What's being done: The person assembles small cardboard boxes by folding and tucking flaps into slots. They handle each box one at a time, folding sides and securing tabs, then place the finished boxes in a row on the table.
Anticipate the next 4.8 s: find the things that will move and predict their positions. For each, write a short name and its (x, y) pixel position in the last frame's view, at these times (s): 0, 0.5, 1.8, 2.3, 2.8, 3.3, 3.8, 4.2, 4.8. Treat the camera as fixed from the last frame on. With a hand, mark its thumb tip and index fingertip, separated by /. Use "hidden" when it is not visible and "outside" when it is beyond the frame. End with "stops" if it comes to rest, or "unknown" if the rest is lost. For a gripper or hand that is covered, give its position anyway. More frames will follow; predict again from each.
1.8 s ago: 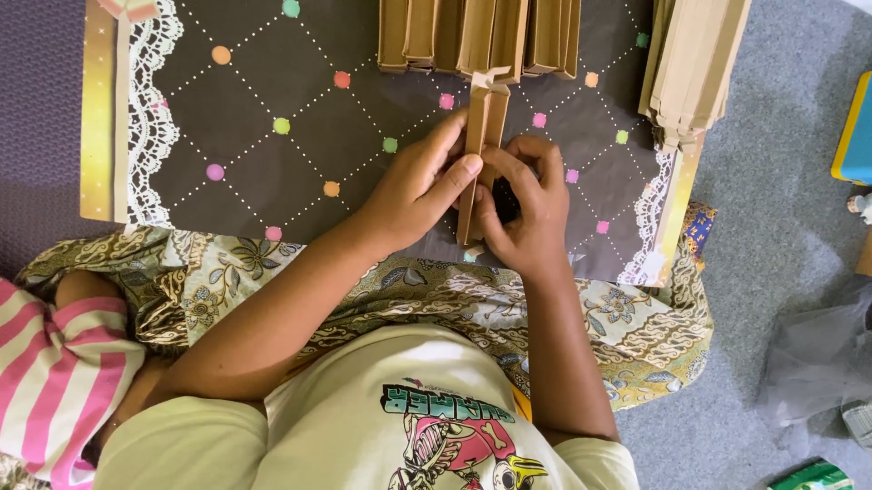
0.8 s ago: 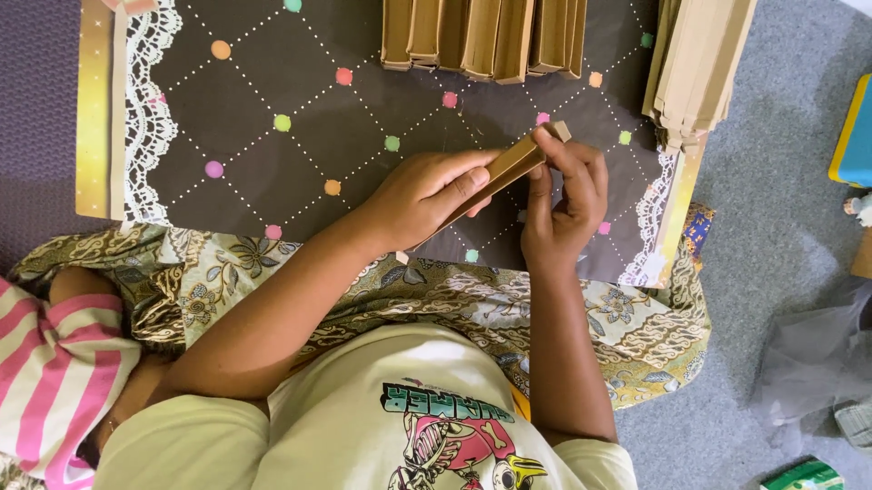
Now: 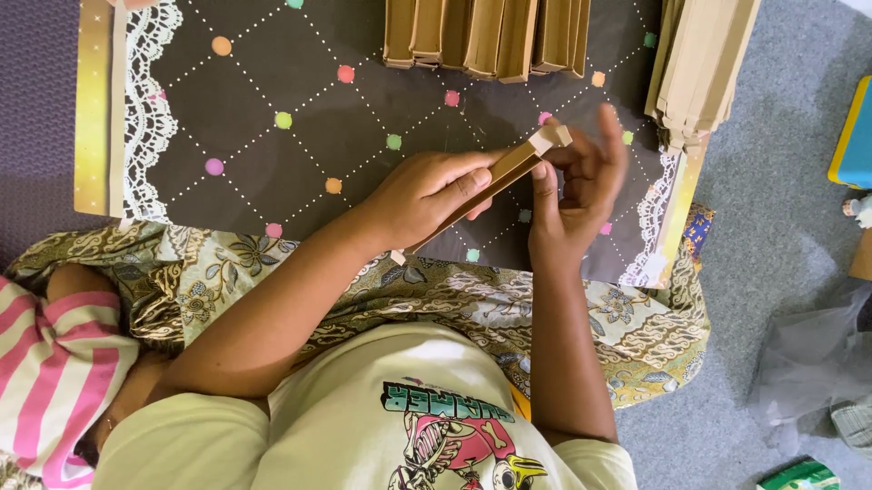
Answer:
narrow brown cardboard box: (484, 188) (478, 193) (493, 165) (521, 168) (507, 197) (499, 201) (497, 203) (495, 205) (483, 212)
left hand: (488, 171)/(518, 173) (488, 171)/(510, 192) (479, 176)/(526, 113) (508, 177)/(512, 180) (498, 199)/(477, 217) (488, 192)/(471, 223) (485, 196)/(464, 224) (487, 190)/(469, 222) (497, 210)/(468, 226)
right hand: (538, 159)/(615, 116) (536, 166)/(543, 147) (545, 160)/(550, 148) (510, 171)/(567, 141) (561, 162)/(575, 138) (567, 157)/(611, 156) (563, 159)/(563, 132) (566, 164)/(552, 144) (548, 170)/(551, 158)

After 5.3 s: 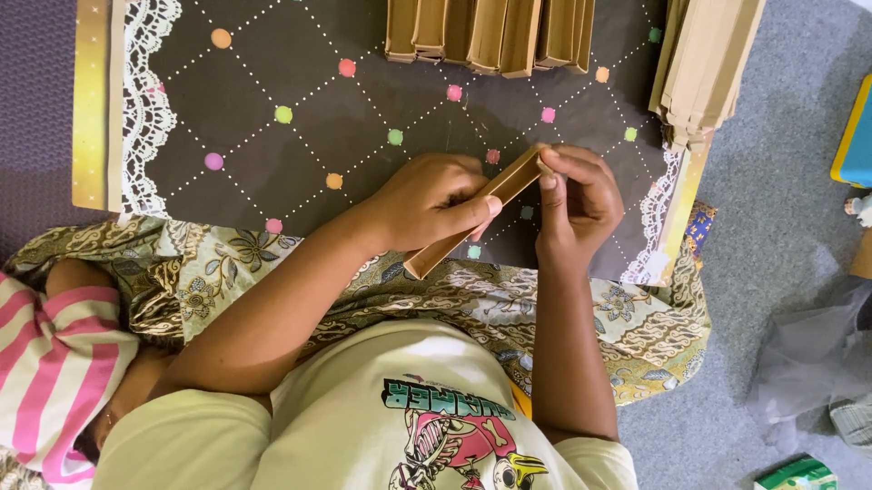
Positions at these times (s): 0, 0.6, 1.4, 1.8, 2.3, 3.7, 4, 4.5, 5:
narrow brown cardboard box: (480, 212) (484, 215) (486, 173) (479, 153) (481, 118) (458, 141) (502, 133) (514, 142) (502, 157)
left hand: (497, 212)/(476, 240) (503, 185)/(502, 198) (503, 202)/(508, 130) (507, 171)/(521, 141) (485, 140)/(493, 102) (393, 86)/(410, 83) (453, 130)/(458, 93) (467, 128)/(468, 113) (483, 148)/(483, 115)
right hand: (546, 174)/(545, 156) (531, 169)/(542, 145) (540, 155)/(550, 151) (536, 157)/(546, 153) (523, 158)/(543, 140) (497, 186)/(519, 168) (558, 163)/(576, 134) (570, 159)/(580, 148) (522, 166)/(541, 160)

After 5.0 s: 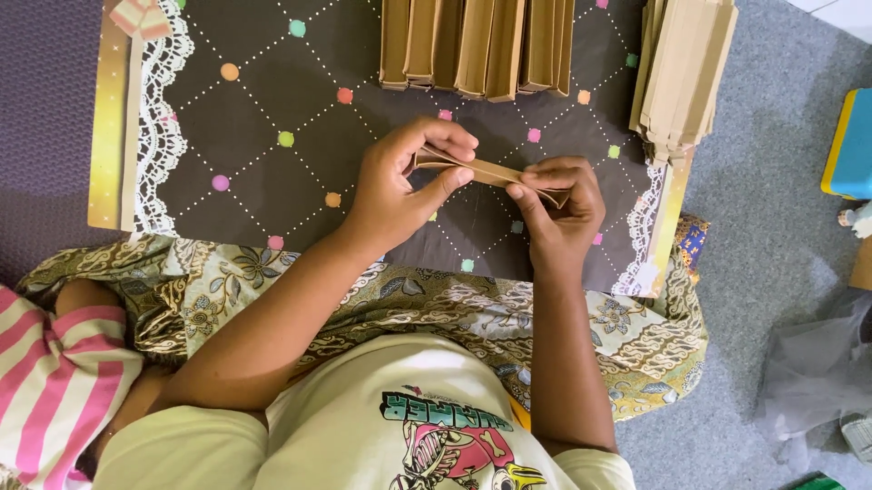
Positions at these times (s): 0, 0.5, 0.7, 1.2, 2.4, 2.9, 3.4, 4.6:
narrow brown cardboard box: (488, 174) (490, 179) (488, 180) (473, 153) (425, 145) (428, 140) stops
left hand: (470, 166)/(468, 137) (478, 177)/(483, 132) (479, 175)/(481, 147) (425, 130)/(422, 102) (358, 104)/(352, 88) (431, 146)/(394, 77) (462, 166)/(441, 87) (477, 175)/(483, 129)
right hand: (508, 183)/(526, 177) (499, 186)/(516, 176) (495, 183)/(510, 178) (510, 178)/(519, 163) (477, 202)/(485, 196) stops

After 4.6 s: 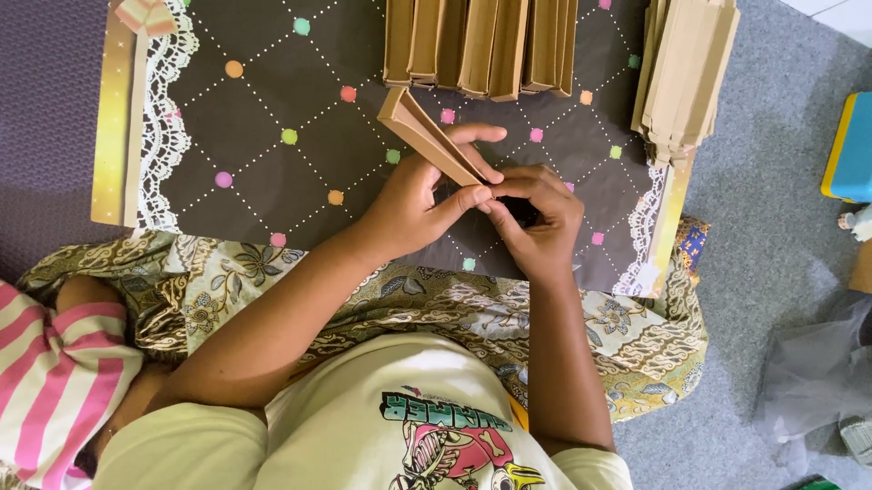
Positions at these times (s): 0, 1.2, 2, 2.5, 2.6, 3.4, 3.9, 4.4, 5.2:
narrow brown cardboard box: (436, 143) (545, 45) (552, 56) stops
flat cardboard box blank: (688, 76) (688, 76) (693, 68) (688, 70) (721, 79) (479, 199) (484, 190) (486, 188) (489, 184)
left hand: (480, 174)/(486, 128) (403, 127)/(434, 95) (417, 130)/(445, 104) (426, 136)/(448, 104) (423, 134)/(450, 109) (502, 267)/(508, 206) (460, 214)/(467, 209) (436, 227)/(453, 220) (444, 189)/(440, 189)
right hand: (478, 197)/(488, 191) (546, 88)/(559, 79) (653, 102)/(662, 91) (686, 104)/(683, 105) (727, 111)/(725, 107) (514, 241)/(510, 240) (526, 226)/(513, 220) (537, 238)/(515, 227) (520, 204)/(529, 201)

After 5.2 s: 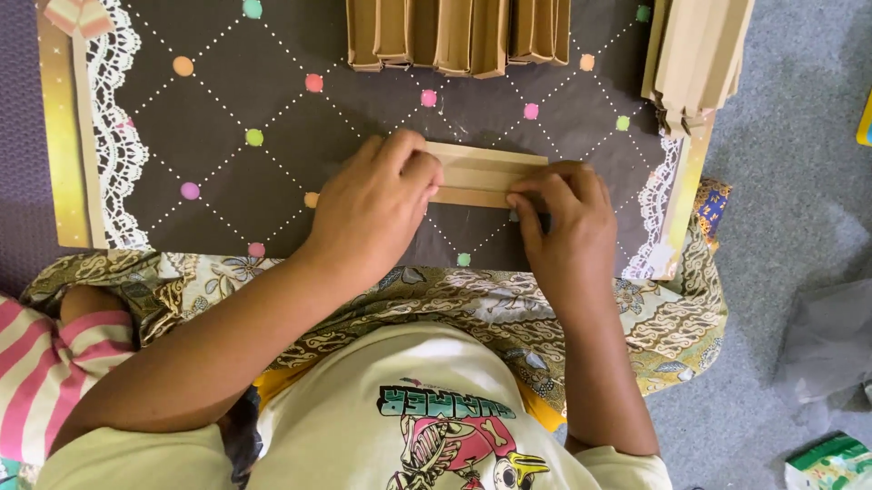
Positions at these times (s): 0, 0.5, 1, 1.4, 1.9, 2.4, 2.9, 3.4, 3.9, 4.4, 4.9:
flat cardboard box blank: (474, 177) (471, 173) (469, 174) (470, 190) (471, 202) (467, 211) (471, 209) (470, 194) (469, 211) (469, 217) (470, 199)
left hand: (428, 180)/(423, 182) (438, 212)/(456, 202) (408, 206)/(423, 191) (428, 190)/(447, 146) (435, 181)/(458, 152) (434, 212)/(456, 187) (415, 209)/(424, 175) (438, 178)/(435, 151) (428, 199)/(434, 194) (432, 222)/(440, 214) (439, 183)/(458, 176)
right hand: (514, 191)/(524, 188) (523, 219)/(501, 199) (498, 213)/(506, 190) (469, 236)/(470, 210) (481, 230)/(505, 167) (472, 224)/(475, 186) (514, 223)/(526, 187) (506, 187)/(513, 164) (513, 188)/(503, 190) (502, 233)/(484, 203) (494, 186)/(493, 174)

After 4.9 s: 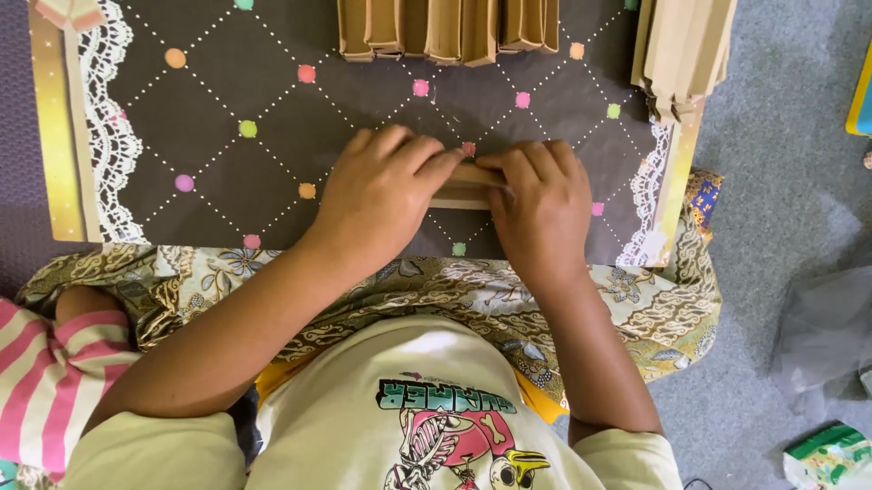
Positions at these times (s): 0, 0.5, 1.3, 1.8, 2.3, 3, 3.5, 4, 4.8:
left hand: (434, 171)/(453, 163) (433, 209)/(445, 199) (421, 202)/(436, 126) (435, 148)/(444, 114) (447, 153)/(447, 117) (449, 147)/(459, 115) (444, 150)/(468, 100) (446, 155)/(472, 125) (455, 158)/(469, 123)
right hand: (489, 175)/(487, 162) (471, 223)/(469, 188) (468, 160)/(508, 104) (471, 159)/(483, 119) (487, 150)/(480, 114) (483, 152)/(490, 111) stops

